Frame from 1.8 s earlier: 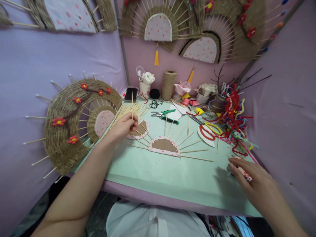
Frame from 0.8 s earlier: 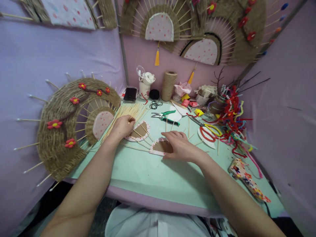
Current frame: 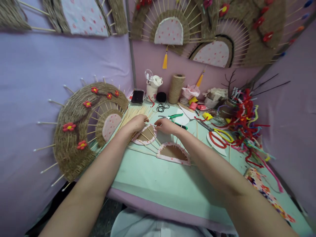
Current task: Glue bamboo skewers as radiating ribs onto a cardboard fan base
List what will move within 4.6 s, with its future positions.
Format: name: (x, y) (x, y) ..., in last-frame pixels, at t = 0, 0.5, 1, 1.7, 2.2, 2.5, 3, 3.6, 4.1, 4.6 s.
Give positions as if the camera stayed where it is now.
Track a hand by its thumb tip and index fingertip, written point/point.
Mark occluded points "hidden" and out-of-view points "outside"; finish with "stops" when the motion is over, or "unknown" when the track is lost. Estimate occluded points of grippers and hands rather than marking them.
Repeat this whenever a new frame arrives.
small cardboard semicircle with dotted trim: (146, 134) (146, 134) (145, 136) (150, 132) (160, 117) (162, 107) stops
green-handled pruning shears: (172, 118) (172, 118) (172, 118) (172, 118) (172, 118) (172, 118) (171, 117) (165, 103) (155, 115) (156, 115)
bamboo skewer: (150, 124) (150, 125) (149, 124) (151, 122) (152, 117) (149, 117) (150, 119) (148, 117) (149, 119) (149, 119)
right hand: (155, 127)/(154, 125) (152, 127)/(151, 125) (152, 127)/(151, 125) (158, 130)/(156, 124) (164, 110)/(165, 110) (176, 106)/(176, 106) (176, 117)/(174, 115) (175, 106)/(175, 105) (166, 120)/(168, 121) (156, 122)/(158, 115)

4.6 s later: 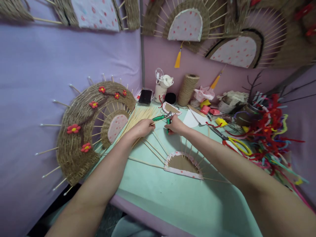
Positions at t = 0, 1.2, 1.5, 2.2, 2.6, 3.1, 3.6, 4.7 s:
green-handled pruning shears: (165, 119) (161, 129) (162, 128) (158, 140) (158, 142) (156, 143) stops
bamboo skewer: (157, 122) (153, 140) (152, 143) (153, 138) (155, 140) (153, 154) (155, 155) (147, 156)
left hand: (153, 128)/(154, 129) (145, 147)/(150, 145) (142, 148)/(147, 148) (143, 148)/(146, 149) (144, 145)/(149, 144) (143, 150)/(148, 150) (144, 150)/(147, 151) (138, 156)/(143, 155)
right hand: (164, 125)/(166, 118) (167, 134)/(162, 124) (167, 134)/(159, 124) (163, 144)/(155, 133) (167, 141)/(160, 129) (160, 153)/(163, 159) (160, 154)/(162, 160) (167, 140)/(163, 140)

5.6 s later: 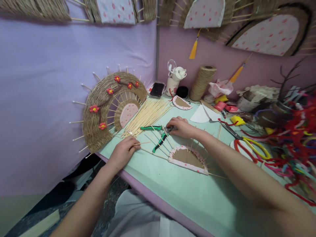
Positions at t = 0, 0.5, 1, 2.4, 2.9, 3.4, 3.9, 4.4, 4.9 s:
bamboo skewer: (141, 144) (141, 143) (141, 141) (151, 144) (152, 143) (151, 141) (134, 135) (158, 134) (159, 135)
left hand: (140, 145)/(140, 147) (139, 145)/(139, 146) (139, 147)/(140, 143) (149, 141)/(151, 144) (150, 142)/(151, 144) (149, 140)/(151, 141) (136, 136)/(137, 136) (157, 133)/(160, 134) (157, 135)/(158, 137)
right hand: (170, 133)/(167, 129) (168, 134)/(165, 128) (165, 151)/(165, 148) (180, 164)/(177, 160) (177, 167)/(175, 163) (179, 165)/(174, 161) (180, 165)/(176, 160) (179, 161)/(176, 158) (179, 161)/(176, 158)

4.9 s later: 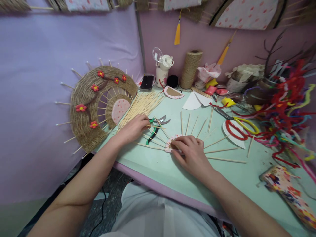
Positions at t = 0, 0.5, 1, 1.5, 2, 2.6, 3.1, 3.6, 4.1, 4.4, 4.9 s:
green-handled pruning shears: (156, 125) (154, 124) (149, 122) stops
bamboo skewer: (152, 126) hidden hidden hidden (159, 113) (164, 118) (163, 118) (160, 119) (159, 118) (157, 116) hidden
left hand: (150, 126)/(152, 129) (141, 122)/(142, 122) (135, 119)/(136, 119) (132, 116)/(134, 112) (152, 116)/(154, 117) (156, 119)/(157, 121) (155, 120)/(156, 123) (154, 120)/(154, 123) (152, 119)/(154, 122) (151, 116)/(153, 117) (142, 114)/(142, 112)

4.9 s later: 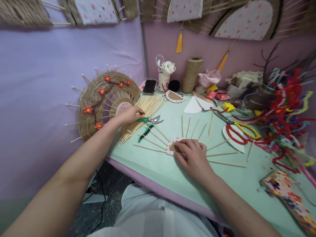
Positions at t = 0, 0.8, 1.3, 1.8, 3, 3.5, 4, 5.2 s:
bamboo skewer: hidden hidden hidden hidden hidden hidden (159, 139) (172, 147)
left hand: (144, 117)/(144, 115) (145, 120)/(147, 119) (146, 119)/(148, 119) (147, 119)/(149, 119) (146, 119)/(151, 120) (143, 121)/(149, 123) (154, 137)/(157, 139) (164, 140)/(164, 143)
right hand: (176, 151)/(174, 146) (176, 143)/(174, 141) (168, 135)/(166, 139) (168, 136)/(165, 140) (169, 135)/(167, 139) (168, 134)/(167, 136) (185, 148)/(180, 150) (181, 154)/(176, 152)

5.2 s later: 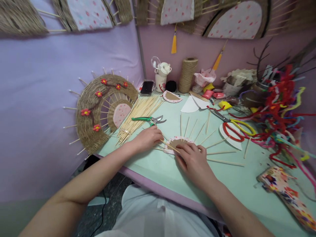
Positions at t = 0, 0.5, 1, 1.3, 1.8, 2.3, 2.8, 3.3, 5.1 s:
bamboo skewer: (169, 146) (171, 147) (173, 141) (173, 141) (173, 142) (173, 143) (173, 143) (144, 98) (166, 119)
left hand: (162, 139)/(162, 142) (161, 140)/(161, 144) (165, 134)/(166, 137) (165, 134)/(166, 139) (165, 135)/(165, 139) (165, 135)/(165, 140) (165, 135)/(165, 139) (143, 97)/(148, 96) (169, 115)/(152, 94)

